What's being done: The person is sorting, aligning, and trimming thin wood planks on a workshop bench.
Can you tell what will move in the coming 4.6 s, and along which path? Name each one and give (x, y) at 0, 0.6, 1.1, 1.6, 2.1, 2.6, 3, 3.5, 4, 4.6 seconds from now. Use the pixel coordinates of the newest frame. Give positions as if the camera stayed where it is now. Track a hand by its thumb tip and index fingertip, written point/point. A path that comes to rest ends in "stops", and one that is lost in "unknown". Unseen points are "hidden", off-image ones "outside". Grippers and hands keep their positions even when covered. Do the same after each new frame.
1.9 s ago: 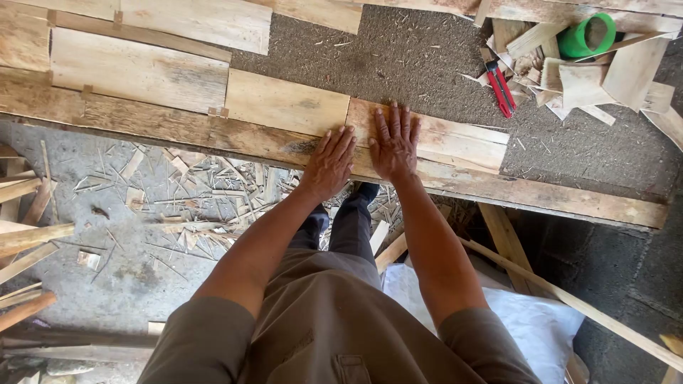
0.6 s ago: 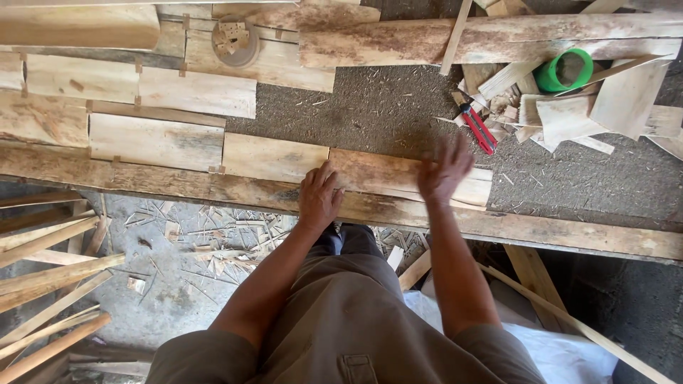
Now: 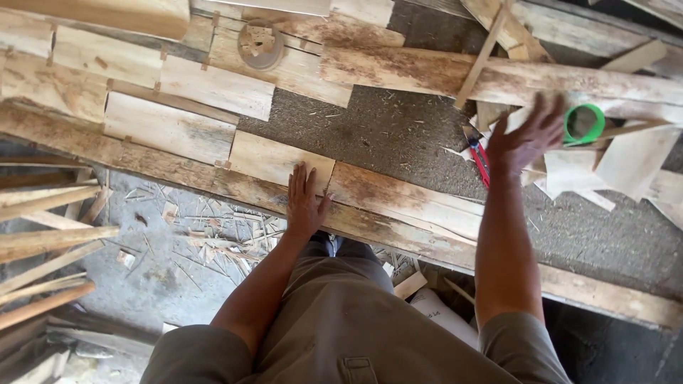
green plastic cup: (582, 124) (582, 124) (582, 124) (582, 124) (582, 124) (582, 124) (582, 124) (625, 113) (605, 97) (424, 131)
small strip of brown tape: hidden hidden hidden (292, 41) (333, 124) (440, 149) (440, 164) (387, 182) (351, 175) (362, 162)
left hand: (329, 195)/(312, 168) (285, 189)/(266, 164) (258, 187)/(238, 166) (255, 160)/(240, 140) (332, 120)/(338, 125) (437, 141)/(442, 138) (443, 164)/(443, 164) (388, 184)/(388, 180) (353, 177)/(353, 170) (366, 163)/(365, 156)
right hand: (508, 109)/(540, 92) (301, 61)/(301, 60) (286, 50)/(281, 36) (293, 48)/(295, 46) (333, 125)/(324, 117) (446, 148)/(445, 145) (613, 145)/(604, 128) (610, 113)/(667, 98) (591, 114)/(652, 73) (404, 142)/(439, 110)

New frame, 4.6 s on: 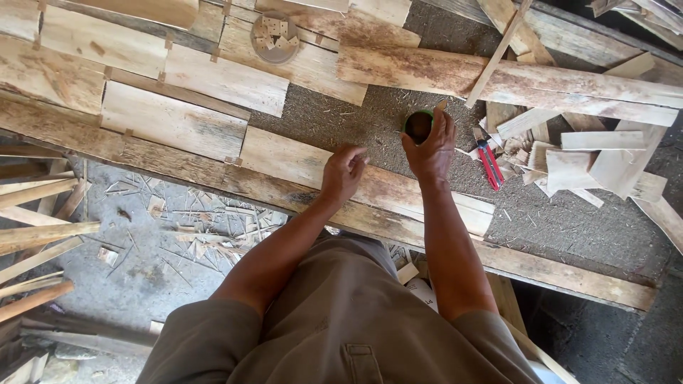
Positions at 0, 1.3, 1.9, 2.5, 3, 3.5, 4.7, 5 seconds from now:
small strip of brown tape: (363, 157) (411, 123) (413, 128) (417, 131) (414, 129) (414, 131) (344, 202) (341, 203)
left hand: (366, 158)/(366, 151) (403, 119)/(400, 115) (410, 120)/(383, 110) (410, 128)/(405, 109) (410, 124)/(405, 106) (406, 131)/(396, 117) (313, 213)/(316, 194) (316, 211)/(317, 195)
right hand: (403, 137)/(439, 107) (423, 127)/(433, 119) (424, 130)/(435, 124) (430, 131)/(443, 121) (416, 127)/(428, 126) (438, 128)/(438, 128) (342, 199)/(345, 198) (337, 203)/(341, 201)

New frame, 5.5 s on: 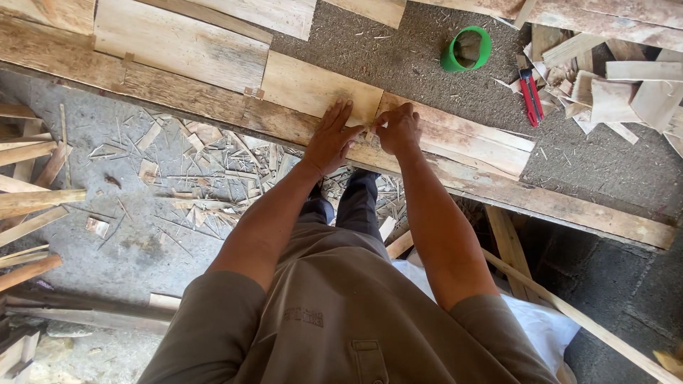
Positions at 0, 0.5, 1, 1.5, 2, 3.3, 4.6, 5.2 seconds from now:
left hand: (352, 141)/(365, 126) (339, 141)/(371, 137) (343, 145)/(369, 138) (345, 144)/(371, 137) (345, 144)/(375, 133) (351, 141)/(371, 124) (352, 143)/(355, 113) (351, 144)/(359, 113)
right hand: (373, 130)/(377, 128) (372, 130)/(378, 128) (379, 122)/(385, 120) (371, 126)/(385, 122) (369, 130)/(385, 125) (369, 129)/(387, 125) (364, 146)/(388, 128) (369, 128)/(386, 126)

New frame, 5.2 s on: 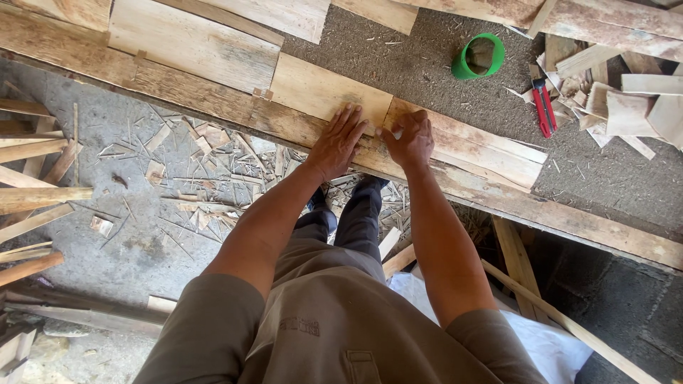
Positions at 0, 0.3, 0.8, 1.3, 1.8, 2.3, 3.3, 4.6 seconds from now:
green plastic cup: (479, 58) (479, 58) (479, 58) (479, 58) (479, 58) (479, 58) (479, 58) (496, 29)
left hand: (358, 147)/(367, 116) (358, 146)/(366, 117) (360, 147)/(371, 119) (348, 146)/(384, 138) (357, 150)/(372, 130) (360, 146)/(365, 116) (374, 132)/(369, 99) (353, 137)/(324, 108)
right hand: (376, 131)/(394, 129) (371, 139)/(395, 132) (375, 153)/(398, 135) (377, 136)/(397, 135) (380, 132)/(398, 135) (397, 143)/(399, 134) (449, 125)/(450, 115) (483, 51)/outside

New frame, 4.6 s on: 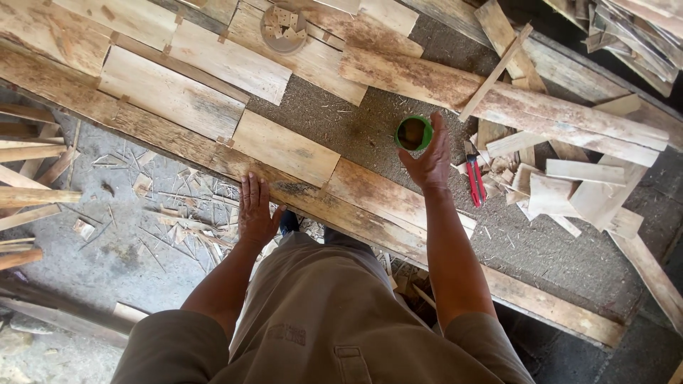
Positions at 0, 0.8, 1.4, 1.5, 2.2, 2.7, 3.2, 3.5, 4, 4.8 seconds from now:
green plastic cup: (413, 133) (478, 35) (468, 44) stops
long reddish mottled wood plank: (504, 105) (504, 105) (504, 105) (504, 105) (520, 110) (540, 103) (507, 125) (492, 152) (445, 163) (431, 161)
left hand: (285, 205)/(261, 178) (288, 211)/(262, 184) (290, 213)/(264, 187) (290, 213)/(265, 186) (289, 210)/(264, 184) (281, 209)/(258, 182) (254, 180)/(254, 161) (251, 117)/(253, 100) (263, 105)/(273, 81) (263, 108)/(288, 90)
right hand: (398, 151)/(437, 112) (459, 43)/(501, 13) (456, 65)/(475, 38) (436, 82)/(453, 64) (454, 117)/(453, 67) (485, 120)/(492, 62) (455, 144)/(458, 81) (434, 163)/(436, 106) (388, 157)/(388, 107) (371, 150)/(374, 105)

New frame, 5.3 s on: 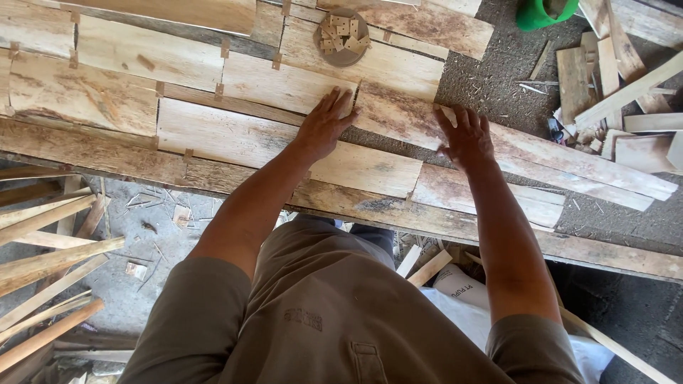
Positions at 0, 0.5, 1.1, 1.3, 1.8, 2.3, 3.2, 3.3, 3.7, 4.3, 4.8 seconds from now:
left hand: (333, 128)/(360, 108) (332, 128)/(359, 110) (328, 126)/(358, 104) (326, 127)/(353, 99) (329, 127)/(356, 110) (331, 124)/(358, 107) (335, 111)/(340, 83) (335, 114)/(340, 85) (331, 114)/(344, 84) (349, 118)/(354, 93) (350, 119)/(354, 95)
right hand: (435, 153)/(436, 107) (442, 129)/(447, 108) (449, 121)/(451, 113) (446, 129)/(449, 120) (438, 123)/(443, 114) (440, 118)/(444, 110) (437, 121)/(440, 113) (437, 120)/(441, 112) (435, 120)/(444, 107) (441, 117)/(452, 107) (456, 116)/(460, 116)

